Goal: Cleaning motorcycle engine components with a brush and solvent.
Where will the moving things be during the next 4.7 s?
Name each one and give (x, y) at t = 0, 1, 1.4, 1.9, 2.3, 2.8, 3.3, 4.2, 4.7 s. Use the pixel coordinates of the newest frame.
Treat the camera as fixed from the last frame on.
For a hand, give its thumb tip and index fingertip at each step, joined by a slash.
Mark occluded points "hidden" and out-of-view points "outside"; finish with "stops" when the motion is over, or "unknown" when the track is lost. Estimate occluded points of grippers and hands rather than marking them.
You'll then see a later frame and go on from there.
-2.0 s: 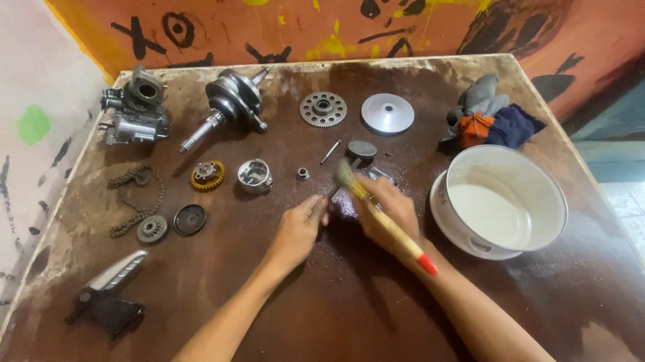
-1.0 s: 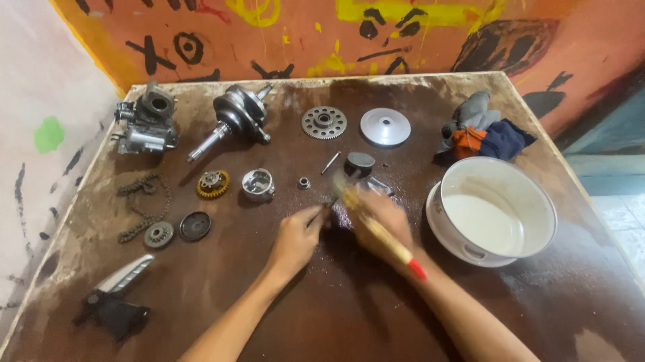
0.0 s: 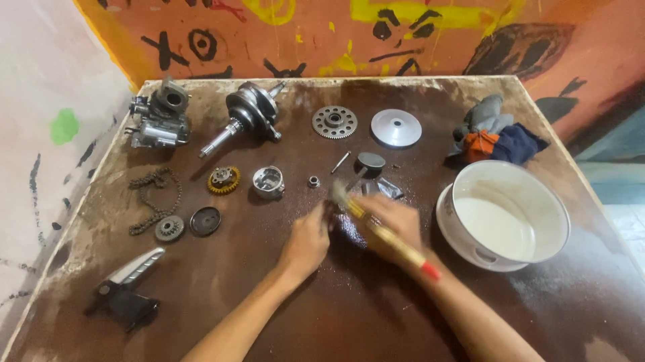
wooden paintbrush with red tip: (384, 232) (374, 245) (377, 232) (390, 219) (372, 247) (368, 244) (372, 239) (388, 226) (391, 234)
thin dark metal rod: (346, 190) (345, 195) (337, 201) (340, 198) (342, 203) (348, 198) (346, 194) (335, 200) (333, 198)
left hand: (324, 217)/(332, 194) (321, 221)/(335, 206) (329, 214)/(333, 211) (325, 219)/(331, 214) (321, 222)/(332, 217) (322, 215)/(328, 199) (322, 212)/(327, 200) (326, 212)/(332, 201) (323, 207)/(327, 197)
right hand: (353, 210)/(353, 197) (347, 224)/(349, 207) (356, 202)/(356, 182) (359, 192)/(364, 179) (343, 221)/(342, 208) (342, 222)/(341, 205) (350, 215)/(352, 209) (360, 193)/(359, 182) (364, 206)/(363, 194)

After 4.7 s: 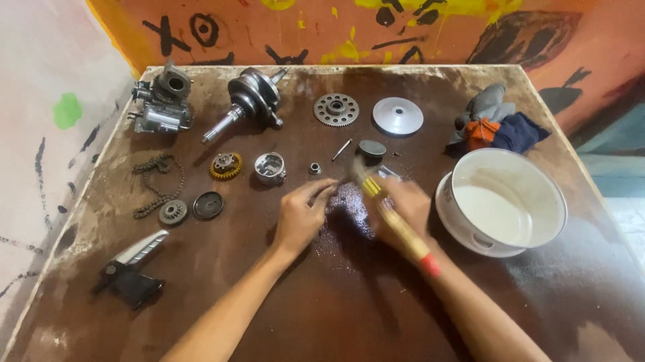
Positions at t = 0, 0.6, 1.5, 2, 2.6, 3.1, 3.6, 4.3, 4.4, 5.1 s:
wooden paintbrush with red tip: (395, 219) (386, 230) (406, 227) (387, 221) (379, 224) (368, 239) (372, 232) (383, 216) (370, 230) (378, 217)
thin dark metal rod: (338, 184) (313, 182) (326, 178) (339, 185) (349, 178) (352, 186) (346, 179) (337, 185) (345, 181) (337, 181)
left hand: (328, 193)/(332, 183) (327, 183)/(330, 176) (329, 185)/(340, 175) (331, 197)/(334, 184) (334, 203)/(345, 187) (324, 211)/(338, 193) (325, 198)/(336, 190) (335, 195)/(339, 193) (330, 201)/(336, 187) (331, 191)/(334, 191)
right hand: (369, 192)/(369, 179) (349, 211)/(353, 201) (368, 204)/(368, 190) (361, 192)/(361, 180) (354, 204)/(353, 184) (345, 216)/(339, 197) (344, 206)/(345, 190) (361, 193)/(359, 180) (349, 212)/(345, 194) (349, 200)/(347, 183)

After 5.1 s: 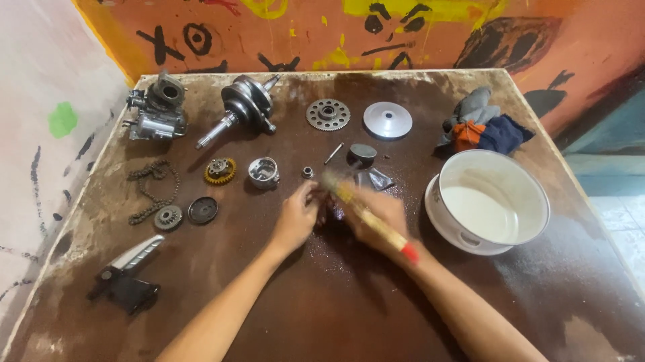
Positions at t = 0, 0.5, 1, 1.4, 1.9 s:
right hand: (341, 202)/(339, 185) (349, 193)/(342, 184) (351, 187)/(350, 181) (352, 186)/(350, 176) (350, 194)/(346, 183)

